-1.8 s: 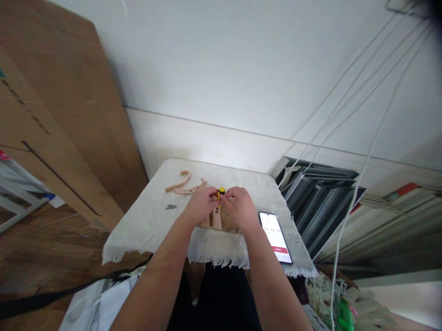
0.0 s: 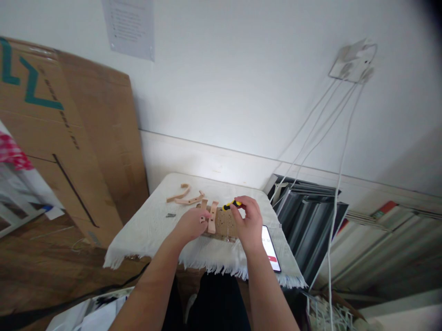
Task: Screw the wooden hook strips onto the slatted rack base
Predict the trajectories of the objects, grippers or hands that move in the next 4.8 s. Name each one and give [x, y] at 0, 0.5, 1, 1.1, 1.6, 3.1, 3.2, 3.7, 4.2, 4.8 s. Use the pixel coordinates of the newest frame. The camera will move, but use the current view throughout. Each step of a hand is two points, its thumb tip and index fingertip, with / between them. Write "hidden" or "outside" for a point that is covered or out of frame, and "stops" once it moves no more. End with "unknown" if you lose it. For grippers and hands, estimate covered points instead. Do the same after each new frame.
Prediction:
yellow and black screwdriver: [231, 205] [229, 202] [196, 192] [190, 194] [173, 215] [183, 223] stops
wooden hook strip: [191, 200] [191, 200] [191, 200] [191, 200] [191, 200] [183, 192] [181, 191] [195, 196] [231, 216] [223, 218]
left hand: [204, 219]/[211, 216] [201, 202]/[204, 200] [197, 193]/[198, 195] [189, 194]/[191, 194] [172, 217]/[174, 219] [174, 199]/[175, 200] [170, 198]/[171, 200] [176, 203]/[179, 203] [224, 216]/[225, 214] [220, 216]/[220, 223]
right hand: [235, 205]/[234, 200] [233, 202]/[237, 200] [198, 200]/[203, 200] [190, 203]/[194, 204] [172, 223]/[173, 221] [179, 205]/[182, 199] [177, 204]/[181, 197] [194, 195]/[189, 196] [233, 215]/[232, 209] [226, 216]/[222, 217]

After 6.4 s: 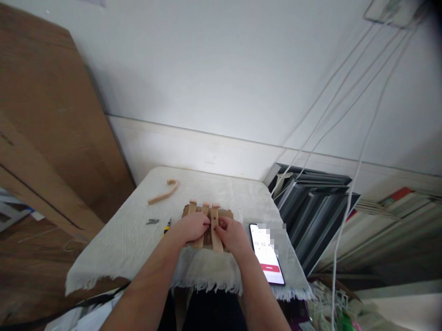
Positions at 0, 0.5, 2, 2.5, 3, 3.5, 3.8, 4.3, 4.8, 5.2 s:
small metal screw: hidden hidden hidden hidden hidden hidden hidden hidden [172, 242] [220, 214]
left hand: [208, 226]/[211, 232] [209, 225]/[209, 233] [209, 225]/[211, 231] [179, 205]/[183, 209] [108, 216]/[120, 217] [144, 229]/[151, 223] [145, 227]/[151, 225] [145, 225]/[151, 223] [147, 217]/[151, 220] [201, 213]/[203, 213]
right hand: [218, 227]/[213, 223] [218, 228]/[214, 222] [218, 227]/[215, 222] [201, 224]/[197, 218] [134, 247]/[134, 238] [151, 229]/[148, 227] [157, 223]/[153, 225] [155, 221]/[151, 221] [176, 242]/[169, 249] [221, 216]/[217, 217]

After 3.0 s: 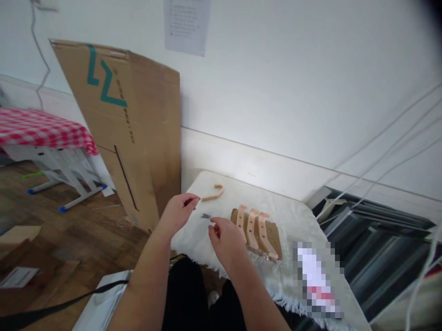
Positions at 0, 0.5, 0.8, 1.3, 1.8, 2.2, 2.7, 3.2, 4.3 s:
small metal screw: hidden hidden hidden hidden [248, 230] [278, 219] [266, 221] stops
left hand: [198, 199]/[200, 202] [202, 218]/[206, 214] [203, 216]/[206, 216] [203, 215]/[206, 214] [217, 207]/[216, 211] [262, 215]/[262, 215] [260, 219]/[262, 222] [260, 222]/[262, 225] [263, 224]/[264, 224]
right hand: [212, 227]/[208, 221] [208, 219]/[204, 217] [211, 215]/[206, 217] [212, 213]/[207, 212] [252, 230]/[244, 235] [280, 221]/[275, 221] [270, 221]/[265, 220] [266, 220]/[260, 220] [274, 219]/[267, 222]

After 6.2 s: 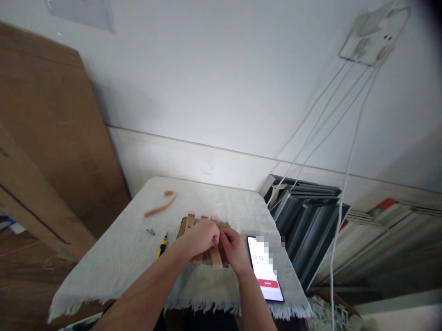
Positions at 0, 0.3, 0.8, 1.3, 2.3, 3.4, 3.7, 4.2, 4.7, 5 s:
yellow and black screwdriver: [163, 246] [163, 246] [163, 246] [163, 246] [163, 246] [163, 246] [163, 246] [159, 262] [227, 235] [226, 211]
left hand: [213, 244]/[216, 249] [213, 244]/[217, 247] [214, 243]/[215, 246] [213, 240]/[215, 244] [209, 237]/[210, 243] [150, 231]/[157, 229] [146, 251]/[154, 250] [144, 249]/[155, 243] [197, 227]/[204, 225] [221, 221]/[225, 216]
right hand: [222, 232]/[216, 238] [221, 232]/[215, 237] [221, 233]/[216, 237] [225, 235]/[218, 235] [214, 267]/[211, 250] [158, 303]/[133, 298] [159, 273]/[143, 264] [149, 282]/[139, 284] [226, 246]/[227, 235] [226, 214]/[229, 206]

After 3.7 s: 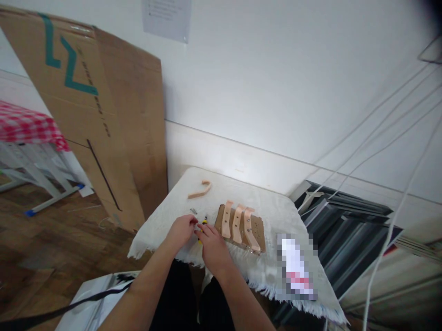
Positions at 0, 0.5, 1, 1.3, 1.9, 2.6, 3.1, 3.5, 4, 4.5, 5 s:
yellow and black screwdriver: [203, 227] [201, 234] [272, 220] [264, 203] [258, 205] [258, 206] [258, 205] stops
left hand: [193, 222]/[198, 224] [193, 220]/[199, 218] [250, 206]/[252, 207] [265, 208]/[268, 205] [256, 209]/[257, 209] [256, 209]/[258, 209] [256, 209]/[258, 208] [256, 209]/[258, 209] [256, 209]/[259, 210] [256, 211]/[257, 209] [256, 211]/[252, 211]
right hand: [205, 241]/[192, 231] [199, 245]/[191, 244] [277, 225]/[281, 216] [269, 204]/[271, 197] [262, 209]/[263, 199] [260, 209]/[263, 199] [260, 208]/[263, 199] [260, 208]/[261, 198] [259, 207]/[258, 202] [258, 206]/[261, 200] [257, 207]/[257, 203]

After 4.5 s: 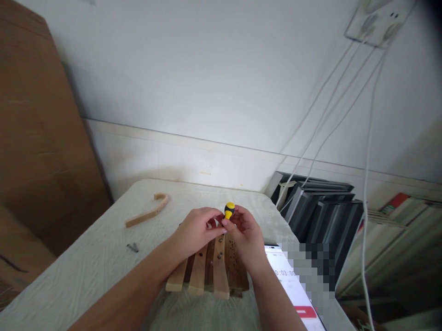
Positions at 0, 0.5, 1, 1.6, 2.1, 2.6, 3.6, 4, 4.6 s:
left hand: [224, 227]/[225, 224] [224, 228]/[219, 229] [227, 229]/[223, 228] [226, 228]/[221, 231] [225, 229]/[218, 232] [224, 231]/[220, 233] [225, 230]/[224, 230] stops

